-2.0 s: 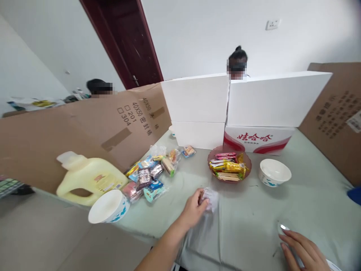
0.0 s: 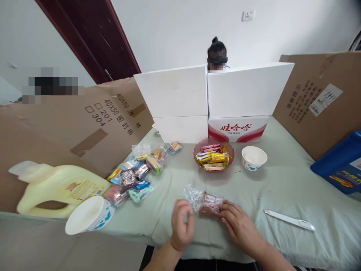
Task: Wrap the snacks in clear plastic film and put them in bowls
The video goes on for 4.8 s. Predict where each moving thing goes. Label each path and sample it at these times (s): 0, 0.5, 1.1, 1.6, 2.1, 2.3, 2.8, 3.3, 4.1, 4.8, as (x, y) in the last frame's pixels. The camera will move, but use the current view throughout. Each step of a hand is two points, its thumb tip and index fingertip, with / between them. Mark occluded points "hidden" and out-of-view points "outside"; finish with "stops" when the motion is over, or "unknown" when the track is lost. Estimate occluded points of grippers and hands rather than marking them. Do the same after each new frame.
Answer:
reddish-brown snack packet: (211, 205) (214, 206) (212, 208) (199, 183) (198, 148) stops
clear plastic film sheet: (204, 202) (214, 196) (209, 210) (204, 212) (203, 212) (209, 217) (206, 214) (219, 224) (221, 212) (221, 211)
left hand: (194, 210)/(196, 207) (200, 200)/(208, 187) (205, 220)/(208, 214) (204, 190)/(202, 176) (200, 154)/(199, 150) (208, 195)/(210, 191) (183, 257)/(185, 232) (184, 227)/(186, 232) (197, 194)/(197, 196) (220, 212)/(222, 213)
right hand: (225, 217)/(217, 215) (224, 199)/(222, 198) (225, 222)/(222, 224) (225, 204)/(225, 191) (226, 203)/(226, 191) (228, 203)/(227, 190) (237, 260)/(225, 241) (257, 248)/(247, 242) (247, 207)/(248, 199) (250, 206)/(248, 197)

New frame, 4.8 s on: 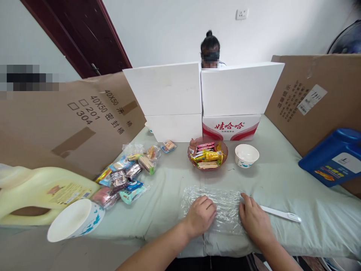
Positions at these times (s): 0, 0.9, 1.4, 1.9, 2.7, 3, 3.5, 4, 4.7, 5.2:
clear plastic film sheet: (215, 210) (215, 212) (214, 210) (214, 209) (218, 210) (216, 210) (218, 206) (216, 201) (213, 199) (220, 216)
left hand: (214, 210)/(215, 211) (199, 193)/(200, 193) (200, 193)/(199, 192) (196, 190)/(197, 189) (210, 216)/(209, 192) (191, 233)/(195, 215) (185, 211)/(189, 214) (187, 192)/(188, 194) (207, 199)/(209, 189) (209, 213)/(209, 207)
right hand: (243, 203)/(241, 195) (240, 196)/(237, 191) (241, 197)/(236, 191) (241, 195)/(237, 189) (224, 213)/(225, 194) (231, 242)/(225, 214) (254, 221)/(250, 223) (243, 195)/(244, 198) (217, 205)/(216, 191) (248, 247)/(239, 228)

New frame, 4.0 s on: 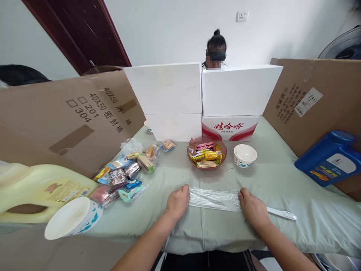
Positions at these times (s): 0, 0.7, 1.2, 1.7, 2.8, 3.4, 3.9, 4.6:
clear plastic film sheet: (214, 199) (212, 197) (218, 215) (231, 225) (230, 211) (230, 210) (226, 204) (227, 201)
left hand: (186, 191)/(187, 193) (206, 198)/(208, 188) (208, 211)/(207, 206) (221, 240)/(228, 241) (224, 206)/(229, 200) (227, 212)/(229, 208) (218, 206)/(227, 193) (220, 204)/(221, 198)
right hand: (241, 194)/(242, 197) (216, 204)/(214, 190) (245, 245)/(237, 226) (240, 251)/(236, 256) (239, 217)/(235, 198) (230, 250)/(223, 229) (232, 205)/(228, 207) (234, 190)/(233, 189)

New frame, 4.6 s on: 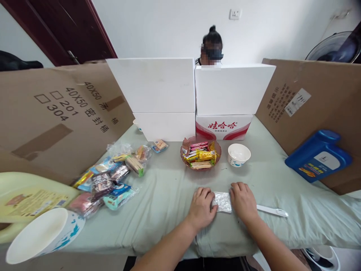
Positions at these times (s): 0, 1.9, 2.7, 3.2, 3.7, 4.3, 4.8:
clear plastic film sheet: (222, 202) (239, 155) stops
blue and orange snack packet: (160, 145) (165, 154) (173, 193) (212, 215) (209, 213) (214, 212) (219, 211)
clear plastic film sheet: (159, 146) (165, 154) (172, 194) (213, 217) (211, 214) (216, 214) (217, 218)
white utility knife: (269, 210) (269, 210) (269, 210) (266, 208) (238, 198) (278, 206) (278, 206)
left hand: (215, 205)/(216, 199) (170, 160)/(170, 154) (179, 190)/(176, 179) (209, 236)/(213, 227) (199, 224)/(201, 210) (203, 207)/(203, 206) (198, 229)/(202, 226)

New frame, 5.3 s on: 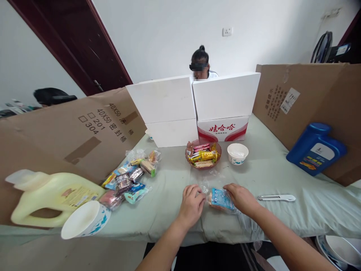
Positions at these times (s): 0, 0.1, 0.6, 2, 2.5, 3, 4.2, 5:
blue and orange snack packet: (220, 199) (220, 198) (213, 200) (199, 142) stops
clear plastic film sheet: (220, 197) (221, 198) (213, 210) (230, 199) (215, 206) (212, 209) (217, 205) (209, 204)
left hand: (202, 200)/(206, 199) (199, 211)/(204, 213) (206, 199)/(210, 193) (209, 206)/(211, 194) (192, 204)/(193, 192) (185, 230)/(190, 234) (210, 216)/(213, 195) (180, 219)/(184, 203)
right hand: (230, 192)/(224, 190) (233, 194)/(227, 194) (214, 206)/(214, 196) (207, 144)/(204, 140) (238, 226)/(230, 198) (245, 238)/(237, 235) (243, 199)/(240, 194) (237, 231)/(232, 209)

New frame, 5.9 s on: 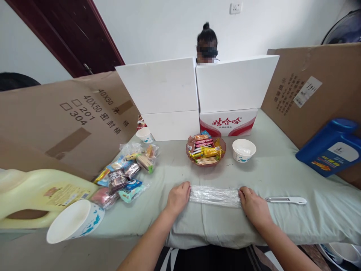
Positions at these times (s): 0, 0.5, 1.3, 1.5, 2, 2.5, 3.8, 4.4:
clear plastic film sheet: (215, 196) (214, 195) (231, 220) (230, 228) (219, 205) (221, 206) (219, 211) (215, 198)
left hand: (188, 188)/(189, 188) (206, 195)/(206, 184) (221, 205)/(221, 192) (223, 215)/(227, 209) (210, 223)/(216, 204) (214, 202)/(216, 201) (216, 206)/(220, 198) (206, 202)/(213, 187)
right hand: (241, 192)/(241, 193) (215, 207)/(214, 187) (266, 254)/(255, 251) (254, 265)/(245, 270) (214, 187)/(211, 187) (215, 185)/(213, 182) (222, 242)/(218, 228) (218, 190)/(215, 190)

